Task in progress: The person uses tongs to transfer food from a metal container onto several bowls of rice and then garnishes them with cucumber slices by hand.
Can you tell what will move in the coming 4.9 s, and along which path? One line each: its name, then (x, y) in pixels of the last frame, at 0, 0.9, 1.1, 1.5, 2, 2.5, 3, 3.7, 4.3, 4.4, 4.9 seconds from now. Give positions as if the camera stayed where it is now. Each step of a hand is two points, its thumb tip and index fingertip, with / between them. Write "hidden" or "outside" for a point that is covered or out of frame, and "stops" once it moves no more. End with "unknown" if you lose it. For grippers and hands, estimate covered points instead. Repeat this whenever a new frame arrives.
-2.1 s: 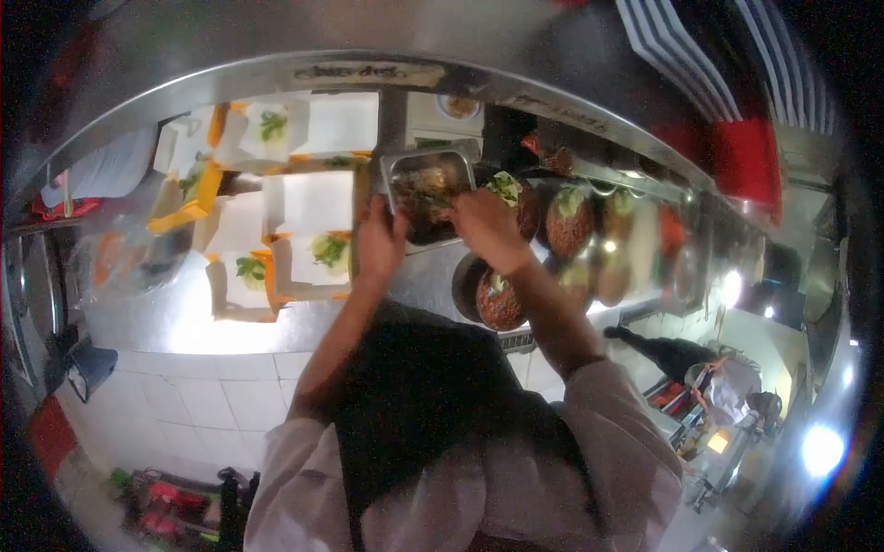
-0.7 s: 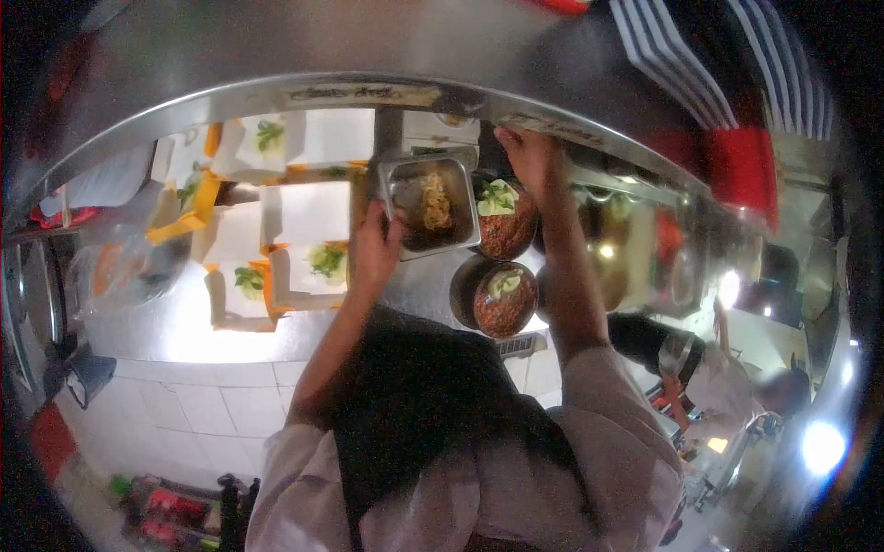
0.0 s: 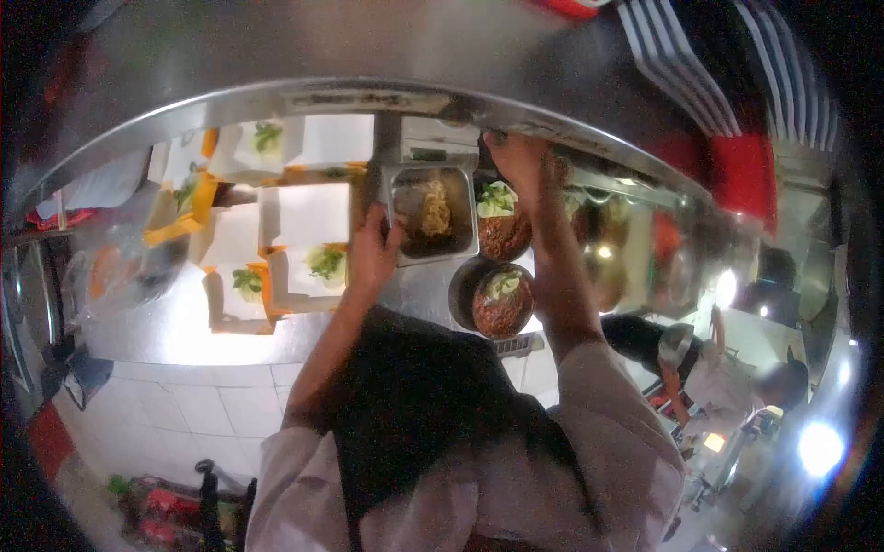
metal tongs: (492, 134) (465, 143) (449, 146) (473, 146) (453, 145) (467, 145) hidden hidden (488, 275) (491, 277) (487, 257)
left hand: (398, 216)/(389, 210) (400, 180)/(397, 159) (385, 187)/(390, 162) (393, 193)/(396, 168) (400, 197)/(405, 173) (417, 146)/(414, 147) (456, 139)/(452, 135) (453, 136)/(456, 130) (446, 95)/(434, 85) (444, 89)/(434, 79) (430, 149)/(419, 137)
right hand: (487, 128)/(504, 118) (476, 152)/(496, 157) (459, 152)/(480, 154) (486, 153)/(503, 159) (458, 144)/(481, 153) (488, 155)/(509, 150) (500, 198)/(494, 173) (503, 251)/(505, 237) (509, 281)/(520, 277) (509, 286)/(520, 285) (504, 269)/(515, 261)

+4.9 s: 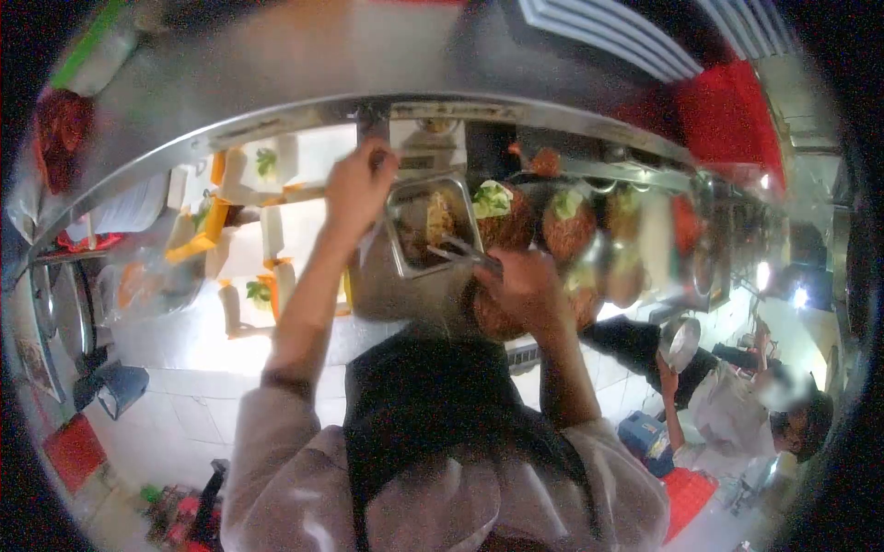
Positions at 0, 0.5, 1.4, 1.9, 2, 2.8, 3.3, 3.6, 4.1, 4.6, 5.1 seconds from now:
metal tongs: (464, 254) (442, 219) (454, 229) (451, 218) (445, 224) (424, 236) (456, 198) (453, 204) (449, 212) (446, 220) (439, 221)
left hand: (396, 155)/(387, 146) (393, 231)/(380, 220) (440, 116)/(411, 97) (400, 154)/(381, 145) (387, 200)/(368, 193) (395, 242)/(383, 222) (394, 232)/(384, 216) (392, 227)/(384, 208) (392, 224)/(387, 212) (394, 240)/(390, 231) (392, 241)/(385, 226)
right hand: (480, 264)/(495, 256) (453, 226)/(462, 227) (462, 238)/(477, 235) (454, 226)/(474, 225) (447, 219)/(465, 218) (432, 239)/(447, 236) (464, 204)/(479, 210) (476, 119)/(489, 111) (475, 123)/(491, 103) (458, 230)/(473, 227) (446, 227)/(464, 224)

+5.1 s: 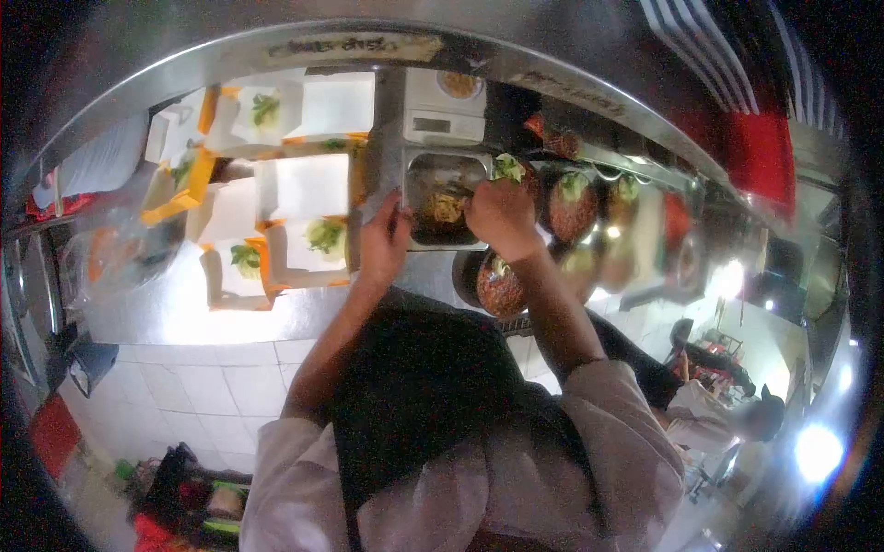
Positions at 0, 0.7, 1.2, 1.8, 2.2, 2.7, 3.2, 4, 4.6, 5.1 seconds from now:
metal tongs: (460, 190) (447, 194) (479, 179) (512, 149) (536, 128) (454, 229) (464, 216) (485, 236) (485, 236) hidden
small white bowl: (460, 83) (460, 83) (460, 83) (460, 83) (457, 88) (454, 94) (451, 99) (405, 314) (418, 283) (414, 276)
portion of shredded meat: (460, 83) (460, 83) (460, 83) hidden hidden hidden (452, 98) (531, 212) (576, 296) (541, 327)
left hand: (408, 207)/(398, 191) (404, 208)/(397, 187) (407, 206)/(398, 189) (395, 164)/(384, 148) (433, 83)/(429, 69) (446, 55)/(439, 47) (441, 86)/(432, 82) (416, 307)/(410, 306) (446, 309)/(422, 300) (536, 347)/(556, 325)
right hand: (468, 198)/(486, 197) (463, 197)/(478, 202) (519, 186)/(526, 197) (516, 103)/(524, 94) (552, 132)/(562, 128) (491, 233)/(501, 231) (500, 219)/(519, 197) (427, 307)/(428, 292) (591, 304)/(586, 286) (543, 350)/(542, 332)

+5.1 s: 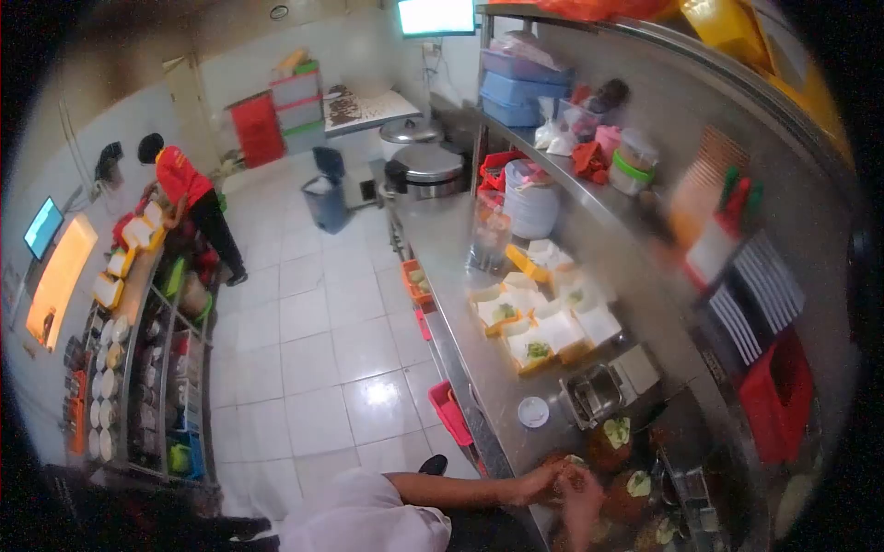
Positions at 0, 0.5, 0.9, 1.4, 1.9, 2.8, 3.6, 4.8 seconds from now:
portion of shredded meat: (570, 473) (542, 437) (565, 442) outside outside outside outside outside
left hand: (571, 454)/(585, 470) (552, 424)/(563, 441) (567, 442)/(577, 454) outside outside outside outside outside
right hand: (561, 478)/(573, 468) (545, 441)/(552, 434) (573, 447)/(578, 444) outside outside outside outside outside

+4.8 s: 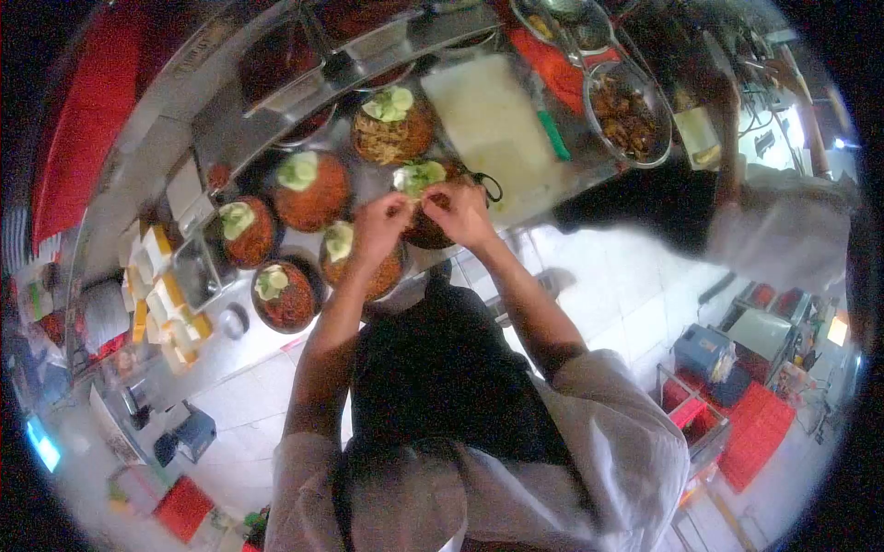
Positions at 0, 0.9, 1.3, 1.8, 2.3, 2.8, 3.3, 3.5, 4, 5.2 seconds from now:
left hand: (413, 206)/(410, 199) (404, 200)/(401, 198) (387, 200)/(384, 195) (411, 204)/(412, 203) (398, 202)/(399, 192) (416, 208)/(419, 199) (408, 208)/(407, 193) (422, 231)/(422, 216) (409, 218)/(400, 204) (403, 391)/(414, 361)
right hand: (427, 203)/(430, 196) (424, 211)/(425, 202) (432, 222)/(433, 212) (427, 209)/(432, 198) (440, 208)/(441, 205) (431, 224)/(434, 216) (448, 232)/(445, 220) (446, 228)/(443, 218) (451, 210)/(447, 199) (453, 359)/(445, 348)

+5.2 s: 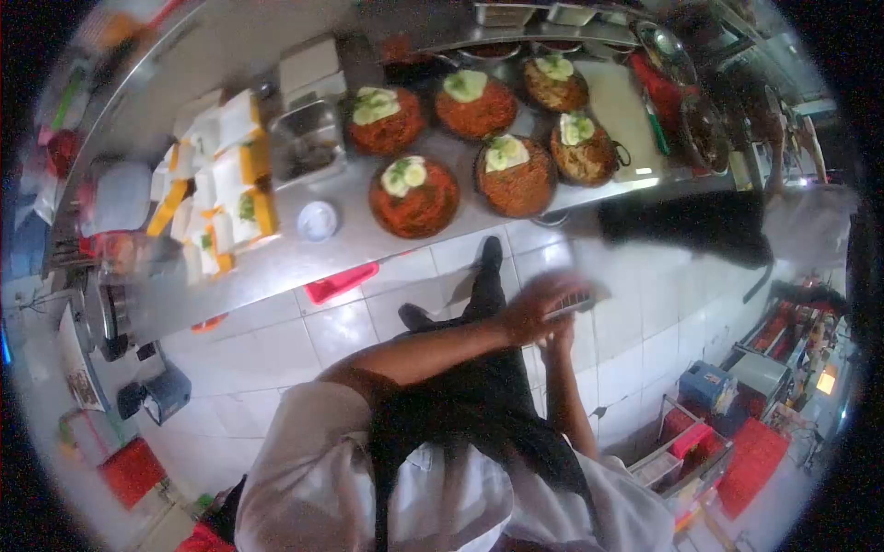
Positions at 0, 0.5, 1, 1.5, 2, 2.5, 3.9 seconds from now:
metal tongs: (312, 161) (312, 161) (307, 142) (304, 152) (307, 163) (309, 150) (298, 144)
small white bowl: (318, 221) (318, 221) (318, 221) (318, 221) (292, 228) (314, 68) hidden
left hand: (567, 302)/(572, 277) (277, 305)/(268, 304) (284, 153)/(277, 153) (270, 187)/(265, 189) (269, 221)/(271, 226) (298, 78)/(297, 82) (273, 166)/(264, 159)
right hand: (569, 305)/(551, 300) (331, 166)/(339, 144) (321, 148)/(336, 150) (322, 158)/(339, 158) (325, 168)/(337, 164) (324, 159)/(344, 163) (321, 149)/(323, 143)

